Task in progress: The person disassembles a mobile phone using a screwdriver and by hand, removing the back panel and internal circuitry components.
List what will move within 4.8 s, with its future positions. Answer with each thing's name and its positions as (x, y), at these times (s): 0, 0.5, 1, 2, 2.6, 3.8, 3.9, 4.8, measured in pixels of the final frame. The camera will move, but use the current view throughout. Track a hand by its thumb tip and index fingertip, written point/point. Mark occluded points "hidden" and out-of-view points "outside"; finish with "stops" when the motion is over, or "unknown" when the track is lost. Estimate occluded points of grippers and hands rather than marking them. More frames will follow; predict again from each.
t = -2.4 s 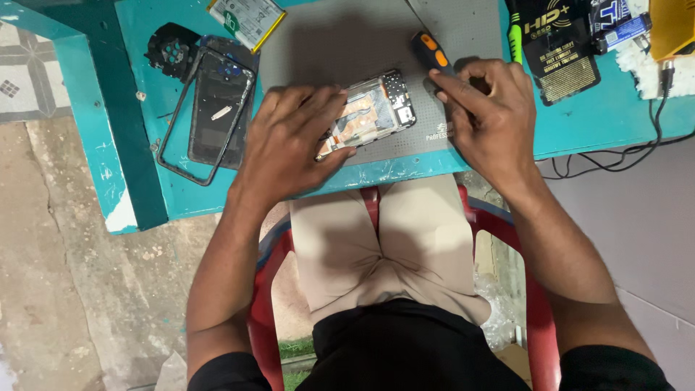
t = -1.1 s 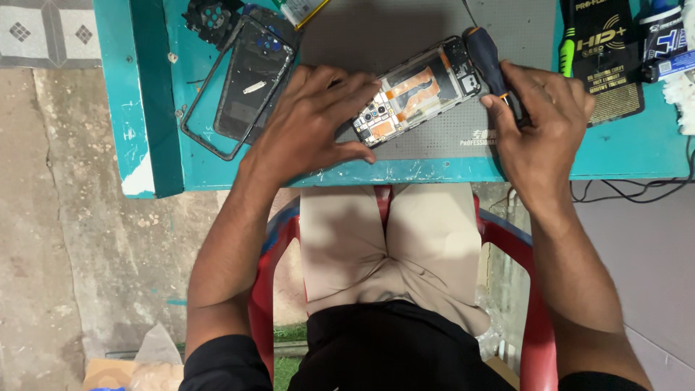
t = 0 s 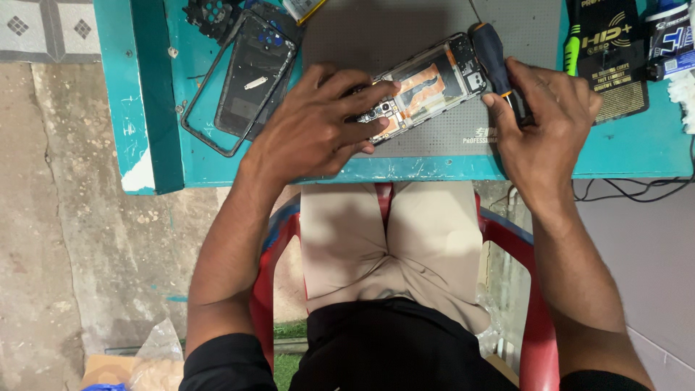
blue and orange screwdriver: (501, 80) (504, 75) (508, 76) (508, 71) (511, 78) stops
small silver metal strip: (255, 83) (255, 83) (255, 83) (258, 74) (389, 142) (372, 133) stops
left hand: (372, 154)/(380, 128) (368, 150)/(375, 131) (221, 85)/(219, 77) (256, 82)/(245, 78) (377, 157)/(379, 147) (363, 144)/(361, 133) stops
right hand: (485, 103)/(512, 68) (495, 106)/(519, 67) (504, 114)/(526, 76) (503, 108)/(527, 69) (504, 105)/(522, 72) (508, 102)/(534, 66) (510, 104)/(533, 64) (496, 106)/(529, 60)

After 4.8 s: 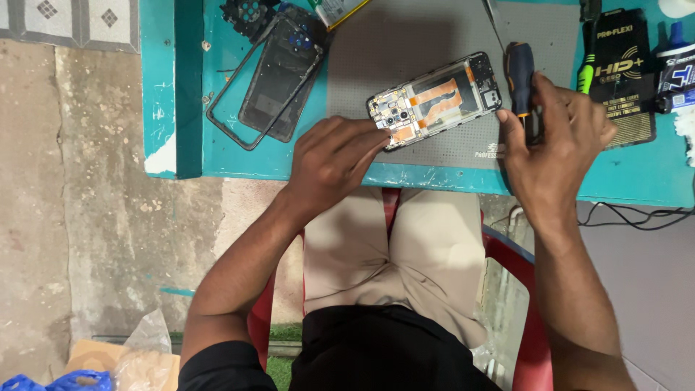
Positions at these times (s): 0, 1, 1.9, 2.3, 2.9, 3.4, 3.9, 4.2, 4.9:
small silver metal strip: (390, 134) (383, 124) (338, 100) (339, 109) stops
left hand: (382, 145)/(385, 133) (372, 136)/(373, 120) (333, 108)/(329, 99) (230, 28)/outside unknown
right hand: (505, 125)/(538, 86) (427, 138)/(401, 130) (434, 147)/(402, 136) (431, 150)/(402, 137) (434, 146)/(406, 136) (432, 146)/(407, 134) stops

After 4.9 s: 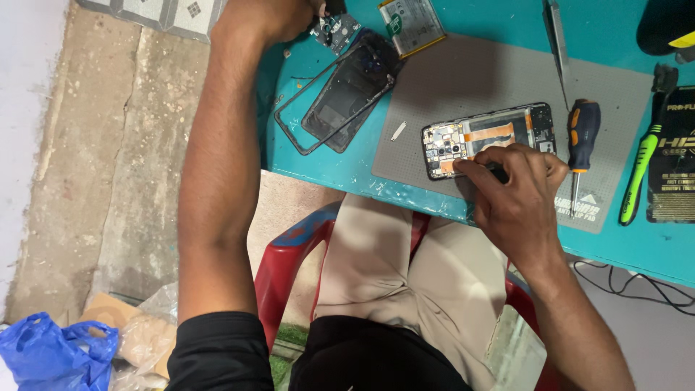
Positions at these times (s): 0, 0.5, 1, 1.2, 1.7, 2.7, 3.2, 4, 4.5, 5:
black motherboard cover with camera cutouts: (342, 29) (348, 26) (424, 127) (444, 162) (471, 191) (468, 211) (456, 221) (445, 209) (445, 203) (444, 201)
right hand: (481, 184)/(461, 168) (483, 189)/(459, 172) (482, 195)/(458, 177) (481, 197)/(458, 179) (469, 198)/(499, 167) (488, 202)/(480, 180) (472, 205)/(460, 181) (469, 231)/(458, 178) (467, 225)/(459, 175) (470, 218)/(458, 171)

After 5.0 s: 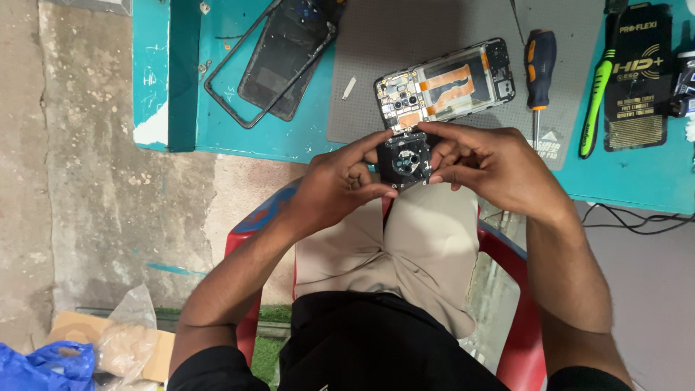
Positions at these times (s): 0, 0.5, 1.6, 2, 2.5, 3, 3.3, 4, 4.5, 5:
black motherboard cover with camera cutouts: (406, 161) (411, 156) (420, 156) (416, 156) (407, 158) (413, 162) (407, 156) (399, 116) stops
left hand: (391, 197)/(388, 132) (387, 188)/(389, 139) (403, 199)/(395, 127) (409, 199)/(398, 128) (403, 197)/(387, 131) (399, 200)/(393, 135) (400, 194)/(383, 131) (396, 161)/(378, 91) (392, 159)/(373, 92) (391, 158)/(375, 95)
right hand: (439, 172)/(420, 124) (440, 170)/(425, 121) (442, 167)/(424, 114) (444, 168)/(429, 118) (436, 196)/(440, 134) (429, 196)/(431, 176) (439, 159)/(449, 149) (456, 103)/(459, 91) (449, 101)/(451, 72) (445, 103)/(440, 89)

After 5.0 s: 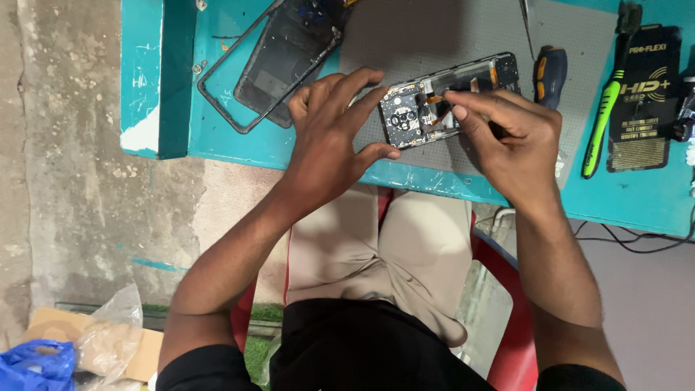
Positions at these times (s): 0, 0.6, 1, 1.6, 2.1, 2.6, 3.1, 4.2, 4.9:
black motherboard cover with camera cutouts: (405, 116) (405, 117) (405, 117) (410, 115) (429, 111) (432, 110) (435, 106) (406, 115) (406, 116)
left hand: (396, 160)/(384, 94) (399, 161)/(387, 93) (397, 161)/(385, 93) (401, 164)/(390, 93) (424, 160)/(407, 88) (424, 157)/(407, 87) (425, 155)/(407, 82) (400, 160)/(388, 94) (402, 165)/(387, 92)
right hand: (457, 108)/(453, 93) (457, 107)/(454, 92) (454, 108)/(453, 92) (463, 107)/(465, 97) (495, 90)/(497, 81) (494, 83)/(494, 76) (500, 82)/(500, 75) (461, 104)/(458, 96) (456, 107)/(454, 96)

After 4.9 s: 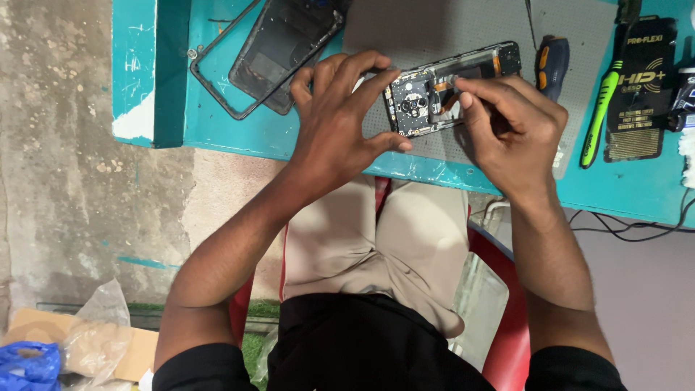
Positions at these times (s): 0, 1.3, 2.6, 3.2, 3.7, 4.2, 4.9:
left hand: (408, 152)/(393, 77) (407, 141)/(395, 80) (406, 144)/(398, 84) (411, 137)/(402, 80) (409, 142)/(403, 77) (408, 152)/(397, 74) (396, 157)/(389, 88)
right hand: (464, 93)/(463, 81) (466, 93)/(465, 83) (463, 98)/(465, 88) (461, 96)/(466, 83) (426, 159)/(408, 54) (429, 143)/(407, 57) (429, 139)/(415, 105)

